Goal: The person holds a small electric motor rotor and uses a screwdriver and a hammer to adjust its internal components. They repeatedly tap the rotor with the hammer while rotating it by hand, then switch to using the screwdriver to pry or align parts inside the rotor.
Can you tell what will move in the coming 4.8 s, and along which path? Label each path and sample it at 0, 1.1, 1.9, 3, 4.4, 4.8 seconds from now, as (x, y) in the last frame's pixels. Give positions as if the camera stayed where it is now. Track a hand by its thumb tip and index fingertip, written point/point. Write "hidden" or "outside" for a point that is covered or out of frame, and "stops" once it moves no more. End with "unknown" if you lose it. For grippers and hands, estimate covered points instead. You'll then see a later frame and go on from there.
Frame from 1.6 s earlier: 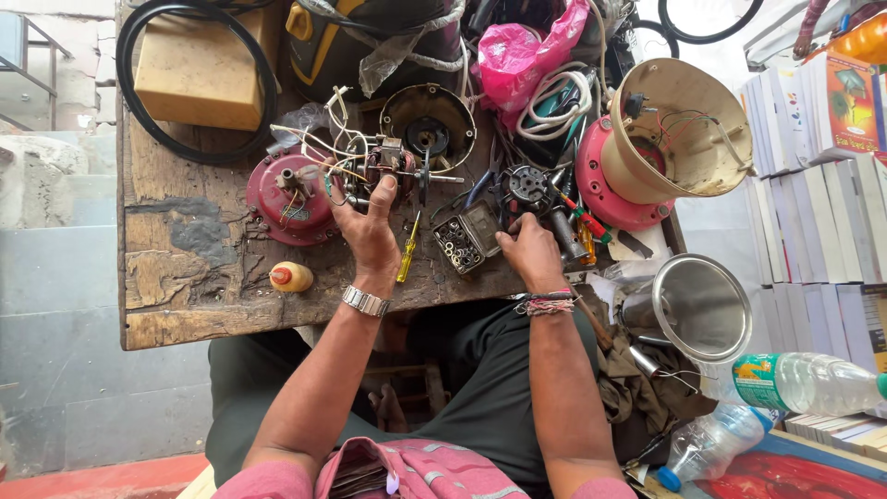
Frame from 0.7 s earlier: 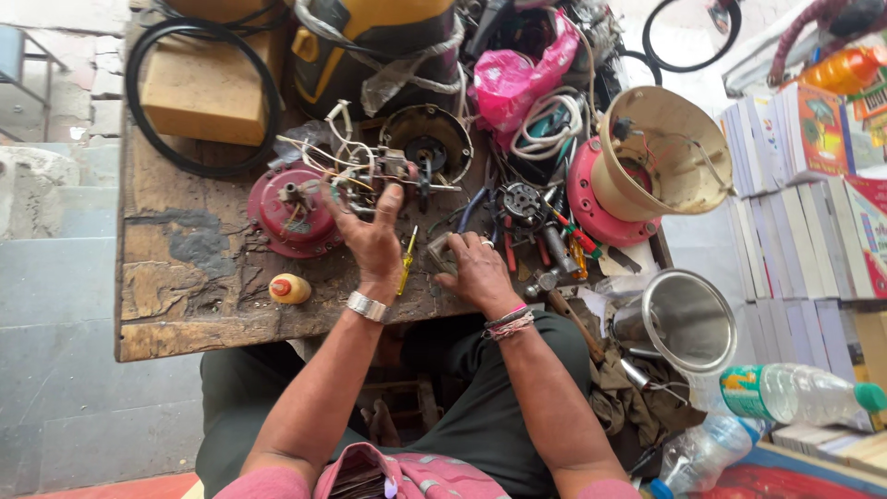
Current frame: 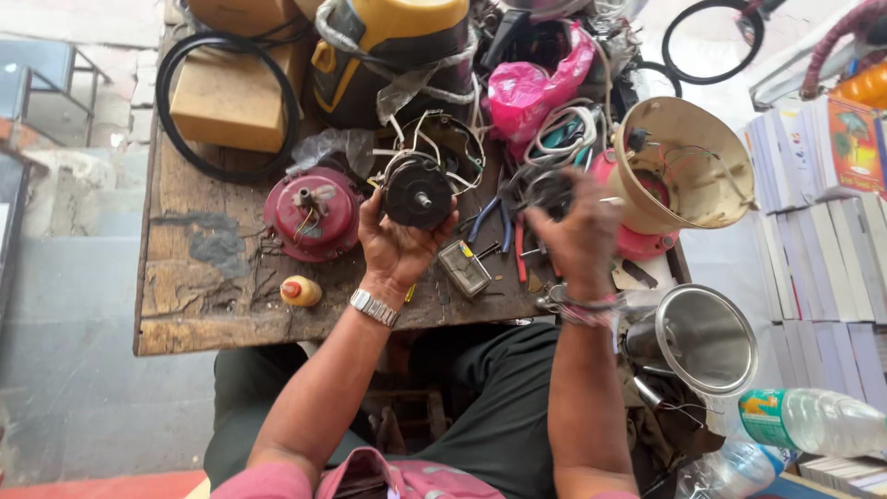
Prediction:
small electric motor with white wires: (417, 189) (479, 164) (479, 167) (473, 155) (470, 150) (445, 147)
round metal motor end bracket: (550, 193) (508, 179) (502, 181) (510, 163) (519, 159) (484, 155)
left hand: (371, 190)/(419, 170) (423, 168)/(458, 154) (426, 177)/(460, 160) (458, 175)/(416, 129) (491, 184)/(420, 116) (440, 174)/(386, 133)
right hand: (529, 211)/(564, 170) (484, 213)/(562, 133) (473, 211)/(540, 148) (502, 196)/(524, 138) (510, 195)/(534, 138) (563, 191)/(580, 160)

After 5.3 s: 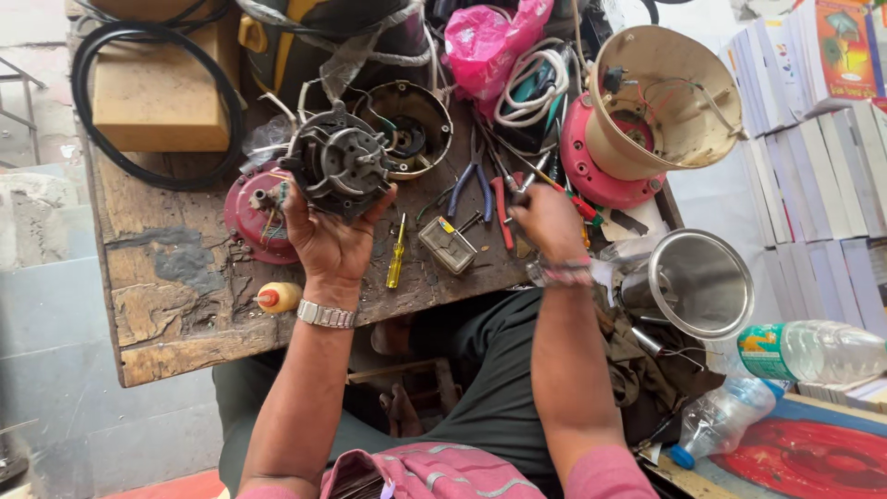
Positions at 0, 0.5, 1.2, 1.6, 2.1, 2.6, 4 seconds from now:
small electric motor with white wires: (340, 159) (360, 196) (413, 205) (407, 194) (396, 194) (418, 180) (419, 150)
round metal motor end bracket: (353, 159) (368, 198) (426, 208) (417, 198) (414, 202) (450, 189) (462, 163)
wooden-handled hammer: (562, 295) (539, 295) (598, 404) (550, 302) (580, 260) hidden (590, 241)
left hand: (288, 189)/(315, 150) (312, 222)/(348, 188) (368, 219)/(404, 185) (356, 207)/(397, 177) (349, 214)/(374, 178) (412, 212)/(348, 154) (437, 189)/(364, 115)
right hand: (513, 212)/(522, 203) (551, 299)/(563, 286) (534, 256)/(564, 210) (529, 250)/(546, 215) (576, 268)/(582, 234) (520, 211)/(530, 155) (475, 180)/(492, 126)

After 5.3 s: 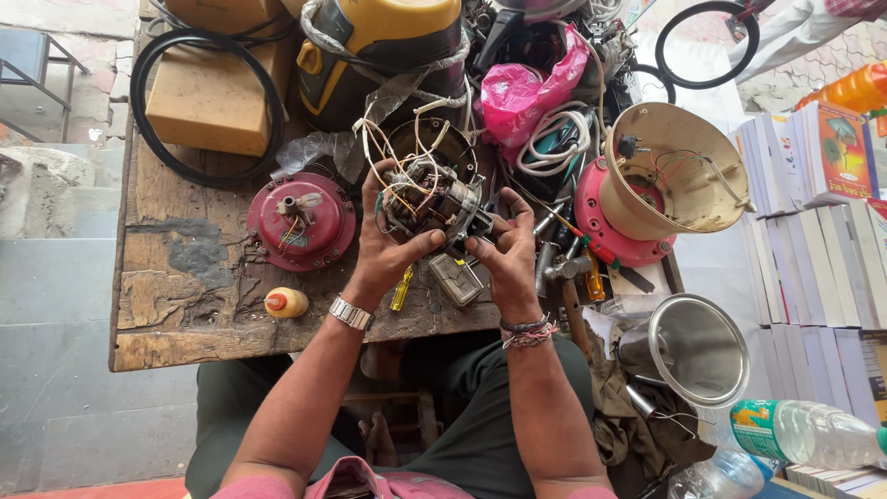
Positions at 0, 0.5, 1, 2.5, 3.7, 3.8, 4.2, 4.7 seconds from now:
left hand: (441, 237)/(391, 160) (436, 238)/(386, 163) (459, 247)/(407, 169) (436, 246)/(380, 177) (454, 242)/(395, 181) stops
right hand: (467, 243)/(502, 191) (464, 241)/(503, 189) (493, 219)/(495, 215) (457, 271)/(470, 204) (482, 248)/(496, 204) (486, 236)/(492, 202) (482, 233)/(486, 204) (474, 247)/(491, 206)

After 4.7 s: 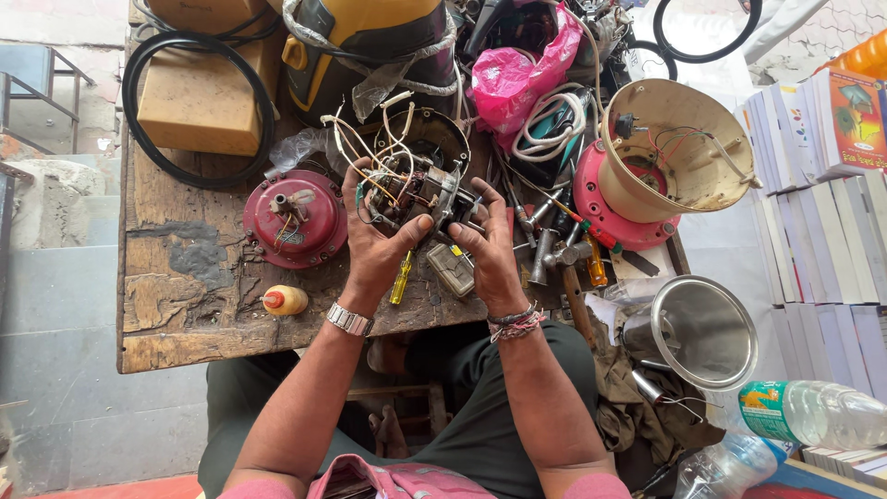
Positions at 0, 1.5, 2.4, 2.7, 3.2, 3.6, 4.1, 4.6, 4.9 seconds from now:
small electric motor with white wires: (413, 194) (371, 186) (374, 198) (366, 211) (403, 206) (425, 212) (424, 216) (416, 211) (388, 196)
round metal motor end bracket: (452, 207) (407, 195) (401, 209) (396, 221) (425, 221) (442, 226) (439, 230) (441, 221) (406, 198)
small clear plastic parts box: (452, 269) (445, 261) (425, 267) stops
thin metal screwdriver: hidden hidden hidden hidden (493, 193) (480, 201) (473, 208) (510, 224) (494, 222)
left hand: (429, 222)/(368, 157) (377, 211)/(311, 154) (365, 217)/(317, 172) (356, 228)/(317, 188) (382, 225)/(356, 167) (396, 224)/(392, 166) (404, 230)/(377, 168) (393, 226)/(375, 178) (339, 203)/(362, 182)
right hand: (454, 227)/(475, 183) (442, 287)/(468, 250) (493, 254)/(485, 241) (475, 265)/(477, 256) (493, 201)/(497, 190) (479, 210)/(481, 194) (474, 217)/(473, 205) (503, 231)/(503, 221) (484, 252)/(483, 250)

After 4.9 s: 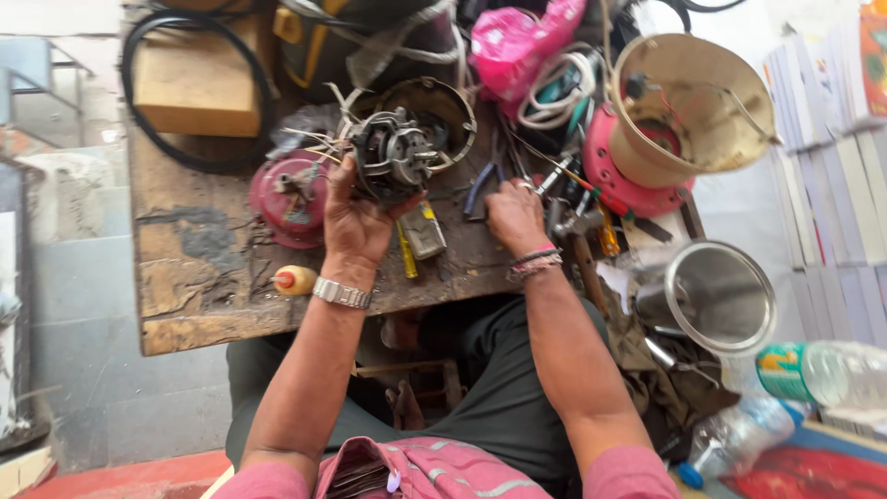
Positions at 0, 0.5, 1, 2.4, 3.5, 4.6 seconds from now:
small electric motor with white wires: (391, 152) (415, 131) (418, 135) (443, 141) (464, 146) (457, 143)
round metal motor end bracket: (409, 154) (437, 125) (446, 133) (464, 142) (488, 137) (475, 141)
thin metal screwdriver: (499, 178) (460, 170) (464, 167) (475, 183) hidden hidden
left hand: (343, 161)/(365, 141) (380, 135)/(369, 137) (397, 142)/(372, 131) (399, 142)/(416, 133) (414, 148)/(451, 146) (410, 134)/(439, 134)
right hand: (492, 213)/(491, 212) (466, 177)/(469, 161) (460, 173)/(468, 158) (447, 185)/(463, 178) (458, 187)/(506, 105) (463, 179)/(504, 121)

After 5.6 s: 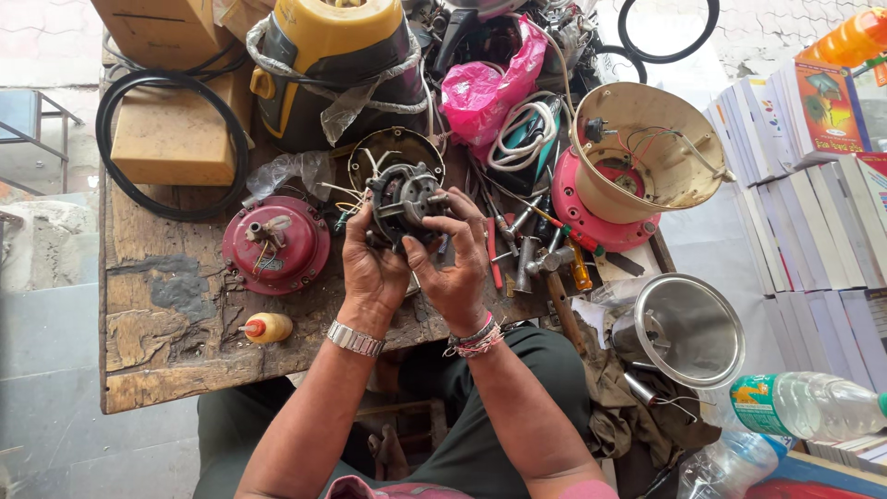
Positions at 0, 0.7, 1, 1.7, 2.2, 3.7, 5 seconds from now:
small electric motor with white wires: (407, 202) (378, 220) (377, 220) (377, 233) (386, 239) (339, 239) (319, 225)
round metal motor end bracket: (423, 201) (392, 232) (390, 236) (391, 253) (401, 255) (358, 257) (337, 234)
small clear plastic parts box: (392, 289) (392, 289) (392, 289) (392, 289) (392, 289) (392, 289) (412, 277)
left hand: (361, 206)/(378, 189) (333, 216)/(376, 197) (331, 222)/(372, 200) (337, 241)/(363, 186) (353, 252)/(361, 186) (292, 244)/(326, 228) (265, 244)/(302, 205)
right hand: (407, 240)/(427, 219) (395, 257)/(423, 223) (386, 260)/(419, 229) (421, 235)/(428, 217) (422, 234)/(432, 232) (525, 229)/(524, 216) (410, 282)/(398, 267)

